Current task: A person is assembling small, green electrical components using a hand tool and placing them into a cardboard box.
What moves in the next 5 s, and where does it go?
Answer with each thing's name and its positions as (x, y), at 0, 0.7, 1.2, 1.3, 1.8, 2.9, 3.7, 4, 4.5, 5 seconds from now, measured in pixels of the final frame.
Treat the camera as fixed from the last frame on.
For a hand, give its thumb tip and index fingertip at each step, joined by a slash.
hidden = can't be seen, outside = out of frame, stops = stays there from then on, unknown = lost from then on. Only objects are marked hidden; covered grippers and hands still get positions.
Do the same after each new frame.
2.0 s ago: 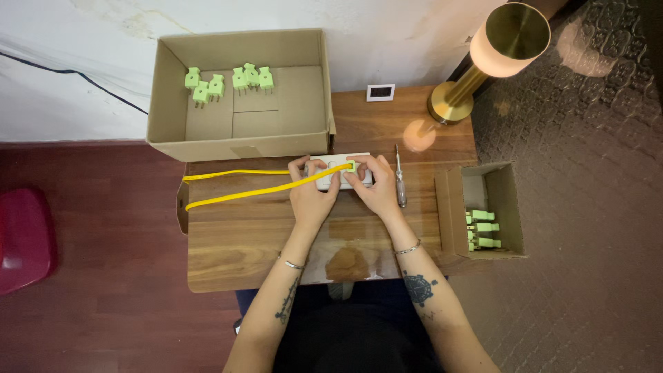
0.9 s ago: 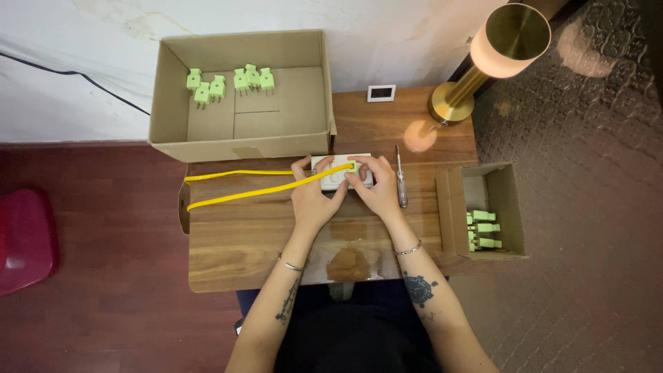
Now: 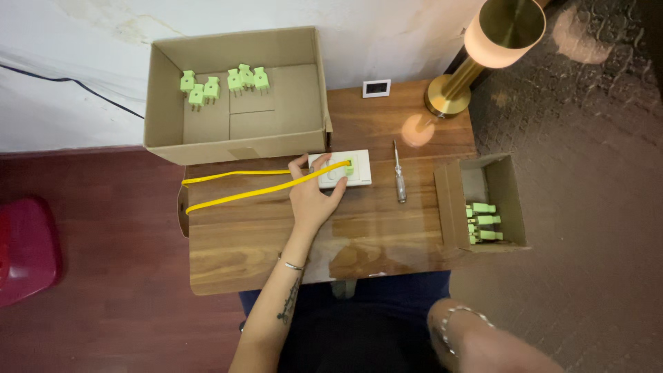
green plug body: (348, 168) (348, 168) (348, 168) (348, 168) (350, 166) (349, 168) (361, 189) (368, 203) stops
yellow plug cable: (264, 191) (264, 191) (264, 191) (264, 191) (264, 191) (265, 196) (267, 207) (269, 212) stops
left hand: (348, 181)/(331, 155) (350, 182)/(332, 157) (350, 181)/(332, 156) (349, 181)/(332, 156) (347, 182)/(331, 155) (344, 182)/(329, 156) (366, 222)/(359, 219) (368, 229)/(369, 225) (371, 216)/(368, 202) (374, 216)/(367, 203)
right hand: (455, 303)/(420, 288) (535, 301)/(498, 309) (393, 191)/(410, 191) (363, 172)/(365, 155) (342, 173)/(344, 156) (342, 174)/(344, 161) (352, 197)/(358, 184) (365, 210)/(367, 201) (377, 214)/(371, 204) (391, 181)/(406, 179)

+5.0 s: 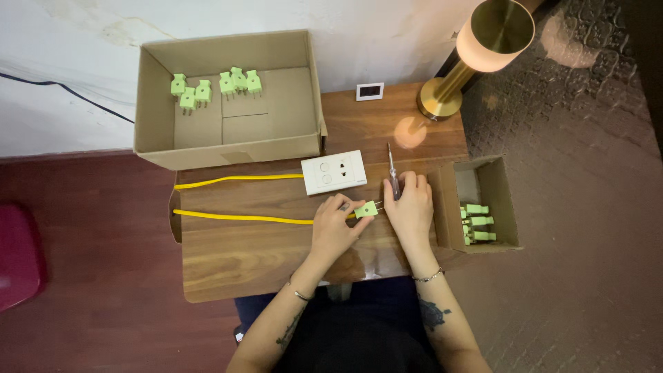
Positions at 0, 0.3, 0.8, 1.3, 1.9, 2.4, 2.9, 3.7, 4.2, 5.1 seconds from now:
clear-handled screwdriver: (393, 176) (390, 173) (398, 188) (385, 187) (378, 186) (371, 185) (364, 182) (379, 187) (371, 194) (376, 191)
right hand: (386, 184)/(401, 182) (391, 185)/(401, 184) (392, 193)/(398, 187) (376, 196)/(380, 192) (366, 198)/(374, 193) (365, 199)/(376, 194) (365, 199)/(372, 198) (371, 201)/(376, 191) (373, 201)/(364, 195) (366, 204)/(372, 196)

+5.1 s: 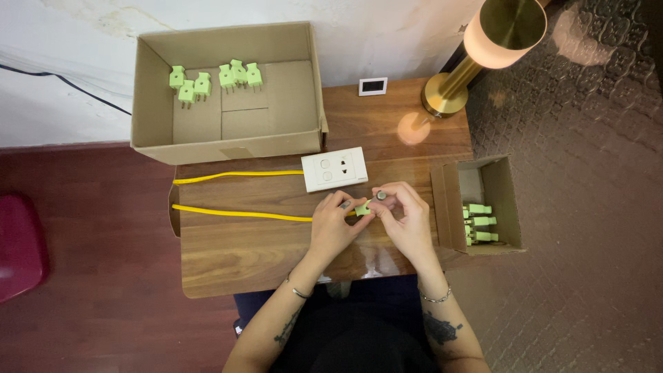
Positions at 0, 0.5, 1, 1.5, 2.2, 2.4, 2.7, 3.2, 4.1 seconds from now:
right hand: (368, 203)/(374, 195) (366, 208)/(373, 187) (373, 207)/(365, 186) (376, 206)/(363, 197) (368, 209)/(363, 202) (370, 206)/(365, 188) (363, 208)/(368, 199) (373, 205)/(365, 184) (371, 206)/(367, 184)

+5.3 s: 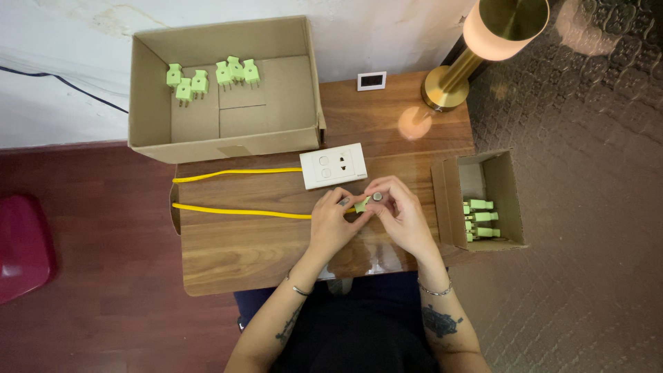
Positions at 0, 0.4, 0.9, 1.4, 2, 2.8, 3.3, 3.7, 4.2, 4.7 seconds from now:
right hand: (364, 203)/(367, 193) (362, 210)/(368, 175) (376, 199)/(361, 188) (358, 212)/(367, 200) (365, 209)/(366, 178) (365, 210)/(369, 177) (368, 205)/(365, 198) (360, 213)/(368, 193) (374, 201)/(364, 193) (361, 211)/(369, 196)

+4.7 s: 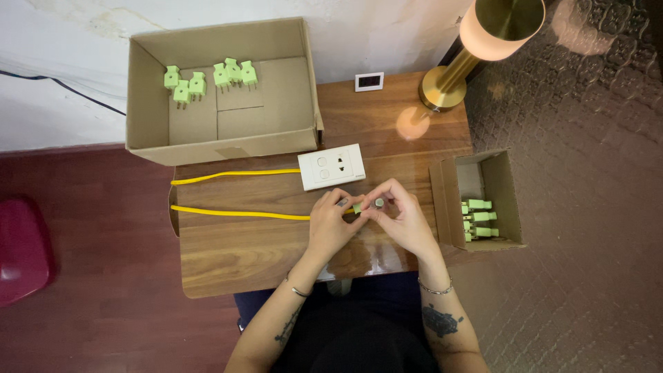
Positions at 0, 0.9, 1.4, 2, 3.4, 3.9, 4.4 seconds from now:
clear-handled screwdriver: (377, 203) (377, 199) (377, 193) (399, 189) (403, 166) stops
left hand: (367, 214)/(363, 200) (366, 215)/(362, 202) (368, 214)/(363, 200) (369, 214)/(363, 199) (367, 216)/(364, 200) (363, 229)/(363, 212) (361, 225)/(362, 206)
right hand: (359, 212)/(367, 197) (359, 207)/(364, 193) (371, 198)/(369, 180) (398, 193)/(403, 187) (389, 198)/(382, 189) (382, 204)/(376, 198) (367, 221)/(367, 206)

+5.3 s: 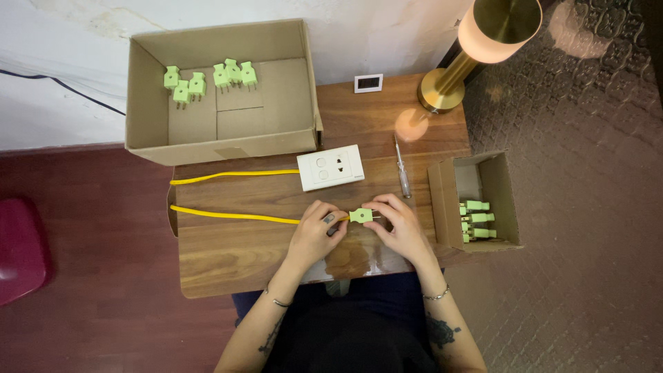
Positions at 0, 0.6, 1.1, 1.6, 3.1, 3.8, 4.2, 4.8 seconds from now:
right hand: (363, 224)/(364, 207) (374, 202)/(377, 185) (375, 200)/(368, 190) (375, 201)/(367, 196) (379, 210)/(375, 210) (388, 206)/(387, 206) (387, 206)/(388, 205) (375, 224)/(375, 218)

